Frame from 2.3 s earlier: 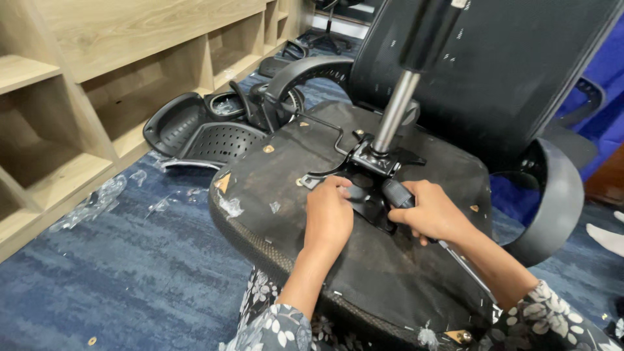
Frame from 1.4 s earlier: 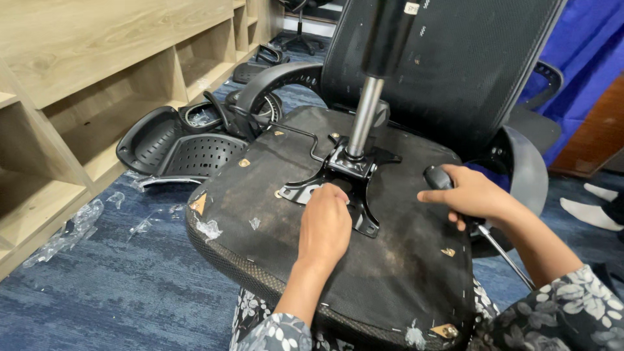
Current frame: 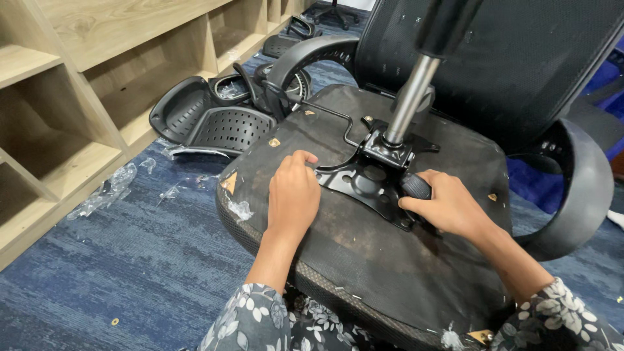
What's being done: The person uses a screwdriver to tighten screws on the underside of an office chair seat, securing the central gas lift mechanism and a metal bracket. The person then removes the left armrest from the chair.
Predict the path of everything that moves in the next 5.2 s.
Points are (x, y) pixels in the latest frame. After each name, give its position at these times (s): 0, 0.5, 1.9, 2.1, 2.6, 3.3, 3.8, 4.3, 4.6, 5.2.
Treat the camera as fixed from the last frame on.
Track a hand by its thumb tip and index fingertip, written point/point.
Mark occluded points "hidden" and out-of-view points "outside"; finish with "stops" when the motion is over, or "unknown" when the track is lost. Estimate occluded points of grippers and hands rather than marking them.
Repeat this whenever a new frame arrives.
black office chair: (395, 161) (396, 162) (399, 163) (395, 163) (401, 166) (395, 172) (391, 177) (391, 174) (382, 174) (382, 174)
black-handled screwdriver: (429, 203) (428, 192) (467, 175) (468, 175) (472, 177) (470, 181) (475, 184) (477, 185) (502, 154) (515, 161)
left hand: (304, 168)/(311, 160) (310, 156)/(309, 157) (247, 123)/(244, 128) (258, 119)/(242, 126) (275, 140)/(252, 169) (275, 165)/(261, 192) (283, 183)/(267, 210) (286, 193)/(266, 221) (240, 139)/(241, 158) (425, 200)/(429, 198)
right hand: (405, 203)/(412, 196) (412, 199)/(418, 189) (449, 185)/(453, 179) (451, 184)/(457, 175) (458, 183)/(469, 168) (455, 188)/(463, 170) (463, 189)/(471, 170) (463, 188)/(469, 168) (476, 154)/(489, 143) (487, 131)/(496, 125)

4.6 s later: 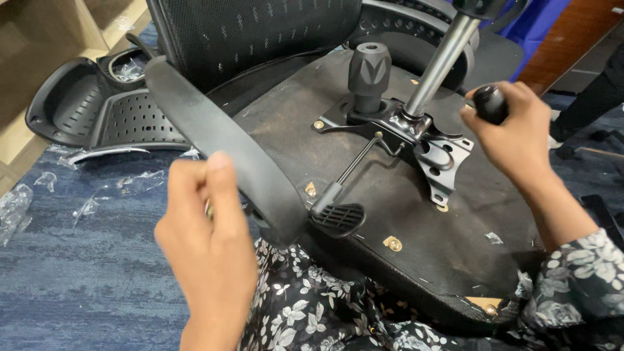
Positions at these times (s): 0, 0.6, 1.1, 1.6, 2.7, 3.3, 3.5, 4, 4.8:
black-handled screwdriver: (491, 109) (517, 118) (514, 105) (507, 72) (342, 116) (333, 111) (331, 111) (320, 110) (315, 107)
bunch of brass screws: (209, 208) hidden hidden (390, 194) stops
left hand: (219, 165)/(223, 186) (421, 172)/(422, 168) (426, 175)/(427, 171) (316, 127)/(317, 127) (332, 147)/(331, 120) (324, 146)/(317, 126) (323, 148)/(315, 130) (318, 147)/(303, 137) (309, 144)/(301, 138)
right hand: (464, 113)/(476, 100) (485, 90)/(491, 82) (485, 75)/(490, 73) (563, 37)/(543, 26) (366, 69)/(337, 41) (351, 52)/(317, 37) (348, 53)/(315, 40) (334, 42)/(328, 27) (323, 46)/(320, 27)

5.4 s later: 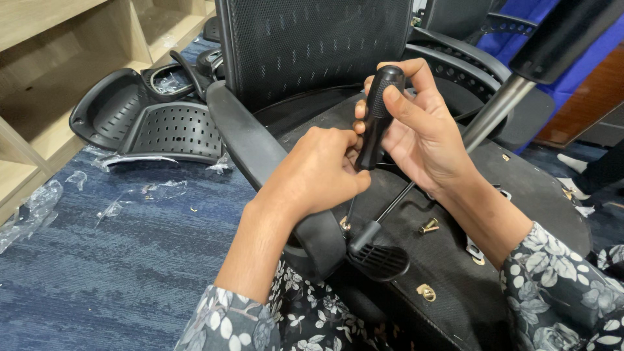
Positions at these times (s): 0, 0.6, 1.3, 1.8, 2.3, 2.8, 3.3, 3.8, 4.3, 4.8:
left hand: (361, 170)/(351, 166) (367, 179)/(357, 166) (374, 156)/(374, 144) (378, 157)/(362, 149) (386, 169)/(364, 145) (368, 158)/(372, 145) (380, 166)/(366, 157) (379, 166)/(378, 145) (371, 163)/(368, 151) (376, 167)/(371, 140)
right hand: (391, 90)/(386, 72) (398, 99)/(379, 70) (403, 100)/(386, 65) (407, 96)/(380, 64) (416, 85)/(384, 71) (423, 84)/(406, 73) (432, 78)/(393, 71) (417, 83)/(395, 59) (427, 80)/(392, 69) (408, 88)/(391, 58)

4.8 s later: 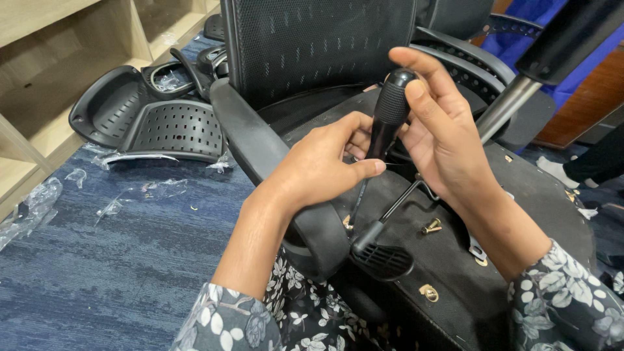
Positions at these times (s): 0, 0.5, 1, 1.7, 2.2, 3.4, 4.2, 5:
left hand: (380, 167)/(376, 139) (381, 166)/(373, 155) (389, 181)/(377, 147) (389, 176)/(371, 157) (395, 181)/(370, 154) (397, 185)/(364, 164) (392, 177)/(378, 162) (372, 174)/(385, 160)
right hand: (414, 88)/(397, 58) (425, 84)/(404, 68) (428, 89)/(396, 71) (443, 81)/(408, 78) (435, 71)/(407, 92) (431, 83)/(402, 87) (427, 82)/(415, 73) (412, 83)/(387, 78)

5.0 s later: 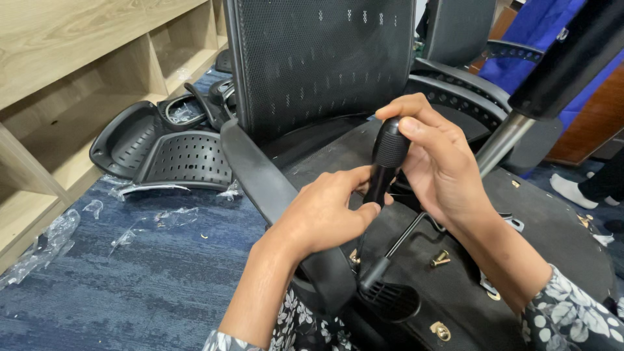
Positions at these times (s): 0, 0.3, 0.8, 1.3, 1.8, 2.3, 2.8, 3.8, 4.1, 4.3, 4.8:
black-handled screwdriver: (378, 183) (377, 180) (383, 181) (391, 178) (390, 177) (384, 177) (386, 172) (386, 172) (388, 173) (388, 178) (385, 174)
left hand: (373, 208)/(386, 194) (385, 210)/(381, 190) (399, 218)/(361, 204) (390, 207)/(383, 172) (389, 205)/(375, 192) (397, 212)/(367, 190) (385, 197)/(370, 189) (380, 195)/(379, 174) (392, 200)/(374, 189) (399, 206)/(370, 189) (391, 203)/(393, 183)
right hand: (407, 124)/(384, 119) (413, 121)/(395, 116) (413, 124)/(399, 116) (423, 121)/(408, 116) (428, 134)/(396, 120) (408, 118)/(380, 114) (425, 115)/(384, 109) (419, 124)/(392, 107) (416, 132)/(399, 114) (407, 133)/(406, 124) (413, 125)/(406, 124)

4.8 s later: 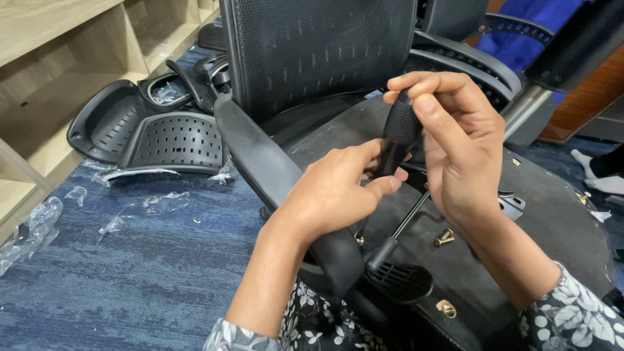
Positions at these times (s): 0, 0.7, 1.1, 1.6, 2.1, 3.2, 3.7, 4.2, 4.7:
black-handled screwdriver: (392, 154) (397, 167) (399, 166) (393, 161) (399, 159) (396, 156) (402, 168) (400, 160) (401, 155)
left hand: (398, 185)/(398, 164) (396, 195)/(382, 180) (410, 205)/(381, 172) (394, 187)/(409, 164) (401, 189)/(389, 170) (391, 181)/(388, 166) (408, 199)/(378, 179) (389, 174)/(399, 155) (397, 182)/(387, 165)
right hand: (426, 100)/(417, 100) (445, 108)/(415, 111) (425, 102)/(397, 117) (434, 97)/(411, 97) (456, 85)/(439, 94) (449, 93)/(421, 93) (480, 104)/(413, 119) (460, 95)/(393, 110) (456, 90)/(406, 91)

